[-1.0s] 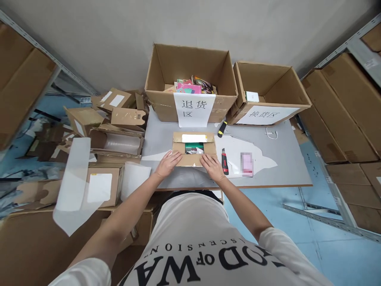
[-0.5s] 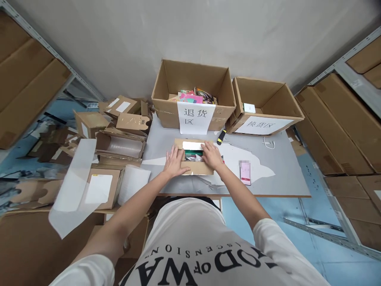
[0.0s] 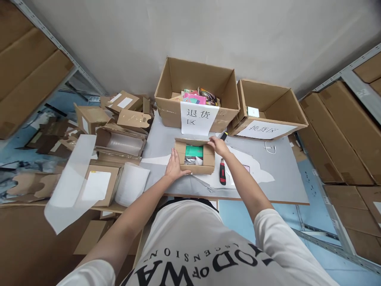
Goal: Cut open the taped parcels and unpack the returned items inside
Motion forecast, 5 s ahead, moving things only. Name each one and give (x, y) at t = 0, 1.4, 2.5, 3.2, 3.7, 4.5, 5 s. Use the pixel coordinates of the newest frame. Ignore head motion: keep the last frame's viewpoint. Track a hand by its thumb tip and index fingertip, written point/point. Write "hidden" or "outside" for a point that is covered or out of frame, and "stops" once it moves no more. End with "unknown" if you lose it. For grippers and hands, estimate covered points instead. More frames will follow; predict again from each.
green and white product box: (194, 151) (194, 151) (190, 151) (194, 150) (186, 151) (208, 151) (209, 150)
left hand: (191, 172)/(175, 149) (195, 159)/(193, 155) (188, 170)/(173, 147) (188, 169)/(174, 146) (188, 168)/(174, 147) (189, 170)/(188, 162) (190, 168)/(187, 165)
right hand: (208, 143)/(208, 139) (197, 156)/(196, 155) (194, 158)/(192, 152) (180, 154)/(178, 151) (191, 157)/(188, 150) (206, 156)/(209, 151) (209, 156)/(209, 150)

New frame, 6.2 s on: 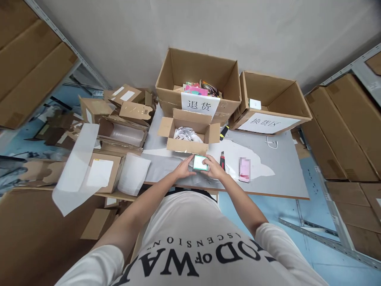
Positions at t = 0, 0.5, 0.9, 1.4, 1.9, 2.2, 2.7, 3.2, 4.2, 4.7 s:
left hand: (195, 174)/(195, 155) (197, 172)/(196, 160) (194, 175)/(194, 159) (188, 170)/(186, 159) (182, 173)/(181, 157) (183, 174)/(181, 157) (191, 172)/(190, 155) (201, 172)/(202, 157) (201, 175)/(201, 156) (201, 176)/(202, 156)
right hand: (202, 172)/(202, 166) (196, 171)/(193, 159) (202, 170)/(198, 159) (216, 170)/(216, 160) (212, 172)/(211, 156) (211, 173)/(209, 157) (205, 174)/(205, 160) (205, 172)/(204, 158) (203, 172)/(197, 165) (210, 155)/(212, 148)

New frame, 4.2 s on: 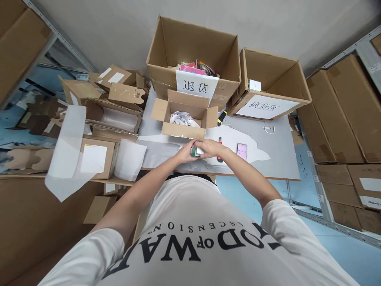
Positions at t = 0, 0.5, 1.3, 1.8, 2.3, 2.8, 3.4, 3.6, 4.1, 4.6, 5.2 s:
green and white product box: (197, 151) (201, 151) (203, 148) (203, 147) (202, 147) (198, 149) (199, 149) (199, 150) (198, 149) (198, 145) (197, 140)
pink bottle with metal lid: hidden hidden hidden hidden hidden hidden hidden (200, 150) (204, 145) (224, 136) (230, 143)
left hand: (199, 159)/(198, 140) (199, 160)/(200, 140) (200, 151)/(202, 146) (204, 150)/(203, 142) (195, 153)/(200, 142) (199, 157)/(200, 143) (199, 159)/(200, 141) (200, 158)/(200, 143) (202, 157)/(199, 143) unknown
right hand: (201, 155)/(195, 149) (208, 139)/(210, 132) (203, 154)/(201, 153) (211, 152)/(208, 151) (206, 150)/(202, 145) (200, 151)/(199, 146) (203, 153)/(198, 145) (204, 153)/(199, 146) (208, 151)/(202, 139) (237, 130)/(238, 108) (246, 125)/(239, 114)

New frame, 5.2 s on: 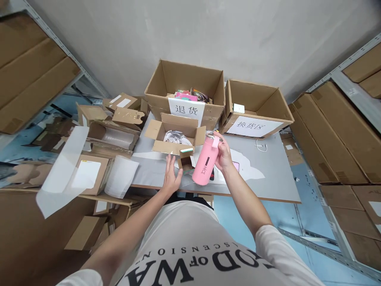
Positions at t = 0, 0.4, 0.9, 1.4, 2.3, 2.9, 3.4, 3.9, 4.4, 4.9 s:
pink bottle with metal lid: (207, 160) (204, 160) (196, 159) (188, 158) (183, 161) (184, 160) (184, 159) (186, 160) (196, 161) (199, 160)
left hand: (183, 170)/(176, 157) (192, 171)/(199, 164) (189, 176)/(192, 164) (173, 169)/(184, 163) (167, 172)/(182, 168) (175, 180)/(176, 165) (170, 173)/(178, 166) (173, 171)/(184, 166) (183, 173)/(192, 167) (189, 172)/(195, 166)
right hand: (219, 144)/(216, 134) (216, 143)/(212, 134) (209, 143)/(205, 135) (198, 145)/(200, 136) (198, 145)/(197, 137) (200, 147)/(204, 137) (200, 146)/(201, 137) (199, 148)/(203, 139) (207, 149)/(209, 138) (210, 148)/(210, 138)

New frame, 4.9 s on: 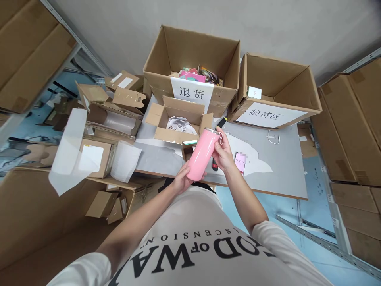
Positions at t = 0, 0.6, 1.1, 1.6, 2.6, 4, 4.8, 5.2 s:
pink bottle with metal lid: (202, 154) (205, 156) (216, 149) (196, 153) (195, 156) hidden hidden hidden
left hand: (191, 167)/(198, 159) (195, 169)/(195, 163) (182, 163)/(181, 157) (191, 165)/(182, 143) (191, 163)/(187, 146) (190, 161)/(186, 148) stops
right hand: (216, 143)/(217, 129) (218, 145)/(220, 135) (231, 147)/(240, 136) (207, 154)/(219, 146) (197, 162)/(205, 153) (193, 162)/(192, 157) (198, 160)/(195, 158) (194, 158)/(193, 156)

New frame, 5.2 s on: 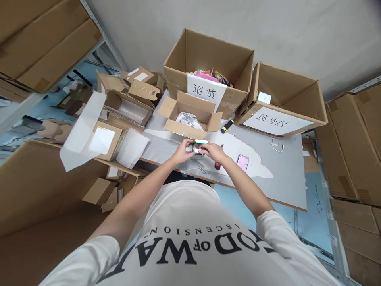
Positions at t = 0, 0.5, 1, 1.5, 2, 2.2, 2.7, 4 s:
left hand: (196, 153)/(193, 143) (196, 153)/(193, 143) (196, 155)/(197, 150) (196, 154)/(198, 150) (195, 153)/(195, 148) (194, 155)/(194, 148) (194, 155)/(197, 150) (199, 151)/(202, 142)
right hand: (201, 151)/(199, 150) (203, 153)/(202, 154) (204, 153)/(200, 149) (203, 149)/(205, 144) (199, 154)/(197, 149) (199, 155)/(198, 150) (198, 156)/(198, 152) (204, 159)/(202, 157)

